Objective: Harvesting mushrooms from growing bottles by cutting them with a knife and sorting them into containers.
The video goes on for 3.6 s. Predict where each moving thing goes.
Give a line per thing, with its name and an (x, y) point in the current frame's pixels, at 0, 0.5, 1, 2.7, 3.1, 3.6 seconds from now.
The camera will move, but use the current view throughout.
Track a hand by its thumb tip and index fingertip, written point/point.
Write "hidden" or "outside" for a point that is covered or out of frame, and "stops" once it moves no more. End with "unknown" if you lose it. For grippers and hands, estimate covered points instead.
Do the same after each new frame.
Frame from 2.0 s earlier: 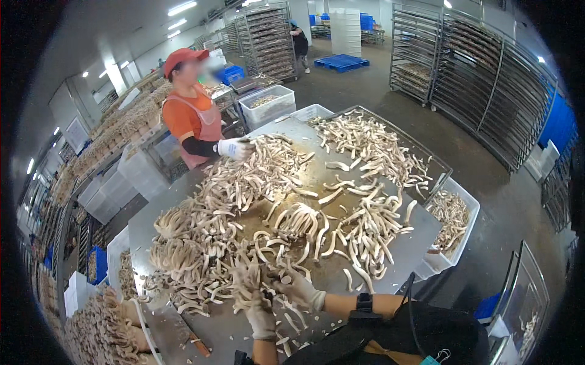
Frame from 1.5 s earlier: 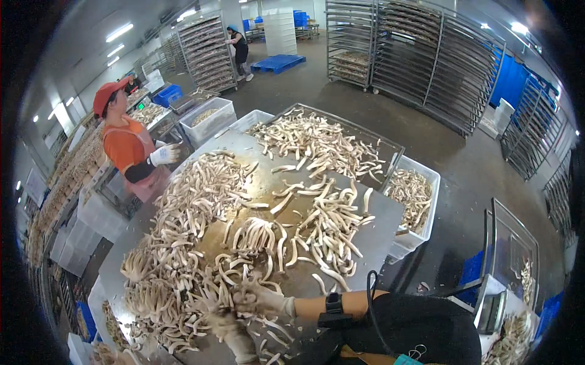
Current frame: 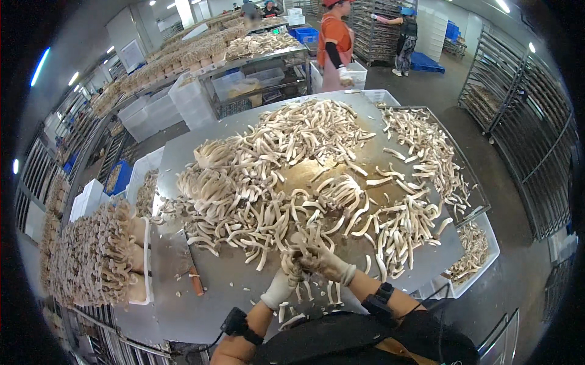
fan-shaped mushroom cluster: (344, 193) (344, 193) (344, 193) (320, 221) (300, 226) (288, 239)
left hand: (288, 266)/(282, 251) (285, 257)/(289, 254) (253, 257)/(249, 252) (236, 225)/(223, 213) (301, 237)/(302, 231) (290, 257)/(290, 248)
right hand: (305, 256)/(303, 248) (303, 258)/(297, 248) (357, 220)/(368, 201) (336, 223)/(329, 205) (314, 244)/(314, 227) (331, 217)/(326, 214)

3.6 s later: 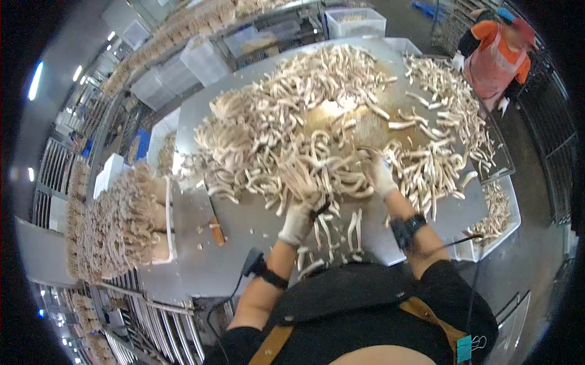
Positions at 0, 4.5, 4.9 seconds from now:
large beige mushroom cluster: (229, 141) (229, 141) (252, 140)
left hand: (304, 199)/(305, 191) (273, 145)/(278, 135) (250, 150)/(247, 147)
right hand: (347, 159)/(341, 156) (380, 140)/(379, 127) (271, 163)/(263, 156)

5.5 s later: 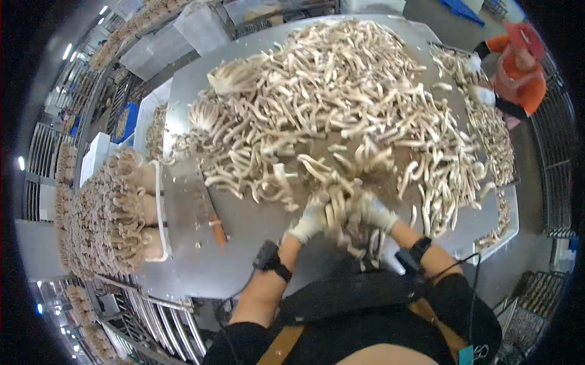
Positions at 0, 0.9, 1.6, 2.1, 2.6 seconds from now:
left hand: (336, 209)/(334, 191) (304, 213)/(291, 194) (294, 170)/(297, 163) (333, 163)/(331, 162) (320, 215)/(316, 200)
right hand: (355, 209)/(349, 200) (437, 142)/(427, 135) (373, 166)/(376, 152) (394, 151)/(395, 137) (353, 222)/(352, 207)

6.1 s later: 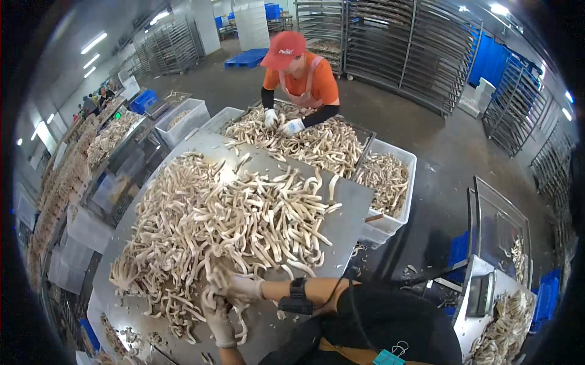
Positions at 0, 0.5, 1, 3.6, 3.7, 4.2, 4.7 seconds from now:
pale long-stemmed mushroom cluster: (130, 272) (130, 272) (130, 272) (211, 313) (229, 307) (216, 296) (215, 305)
left hand: (219, 299)/(209, 291) (212, 342)/(207, 337) (239, 341)/(215, 340) (194, 311)/(184, 299) (224, 314)/(209, 298) (225, 310)/(208, 296) (229, 328)/(220, 313)
right hand: (225, 287)/(210, 269) (329, 229)/(332, 217) (263, 258)/(252, 243) (222, 314)/(209, 296) (248, 307)/(236, 299) (222, 299)/(211, 296) (220, 315)/(221, 316)

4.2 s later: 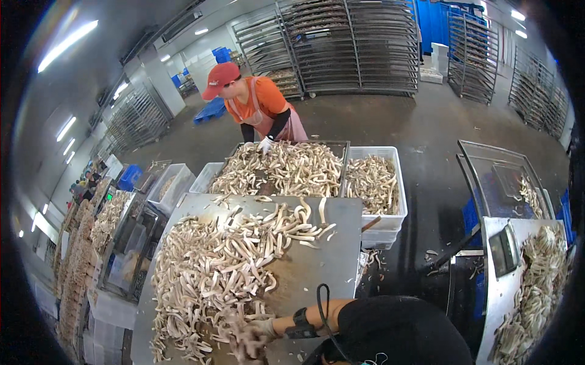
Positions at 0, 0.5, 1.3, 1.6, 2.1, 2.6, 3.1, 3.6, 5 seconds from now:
pale long-stemmed mushroom cluster: (245, 339) (247, 348) (246, 361) outside (239, 364) outside (238, 364) (242, 359) hidden
left hand: (253, 349)/(235, 341) (261, 363)/(249, 353) (260, 358)/(249, 358) (256, 359)/(245, 358) (256, 357)/(247, 354) (253, 362)/(245, 358) (256, 362)/(248, 357) (244, 357)/(239, 350) (277, 360)/(263, 357)
right hand: (252, 341)/(240, 341) (253, 355)/(255, 356) (242, 350)/(246, 350) (243, 344)/(244, 350) (251, 351)/(248, 346) (252, 347)/(246, 344) (244, 351)/(239, 354) (247, 350)/(244, 351) (295, 347)/(285, 345)

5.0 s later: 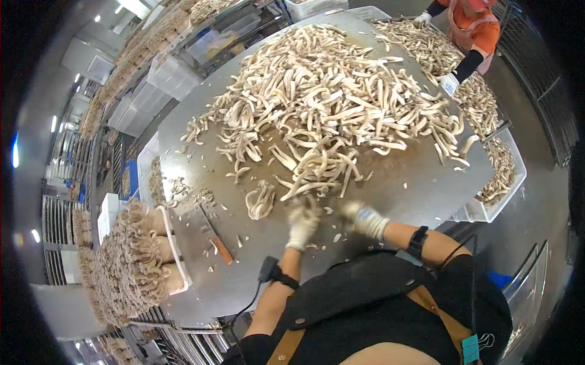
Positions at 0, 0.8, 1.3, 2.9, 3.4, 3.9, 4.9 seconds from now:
small curled mushroom clump: (261, 199) (297, 186) (315, 192) hidden hidden hidden hidden
left hand: (315, 213)/(306, 198) (302, 194)/(306, 189) (311, 197)/(322, 197) (297, 187)/(285, 179) (352, 173)/(347, 162) (328, 193)/(328, 182) (323, 197)/(321, 183)
right hand: (346, 220)/(340, 209) (324, 184)/(321, 175) (327, 187)/(323, 184) (494, 158)/(496, 148) (348, 194)/(343, 193) (338, 185)/(338, 167) (325, 191)/(325, 176)

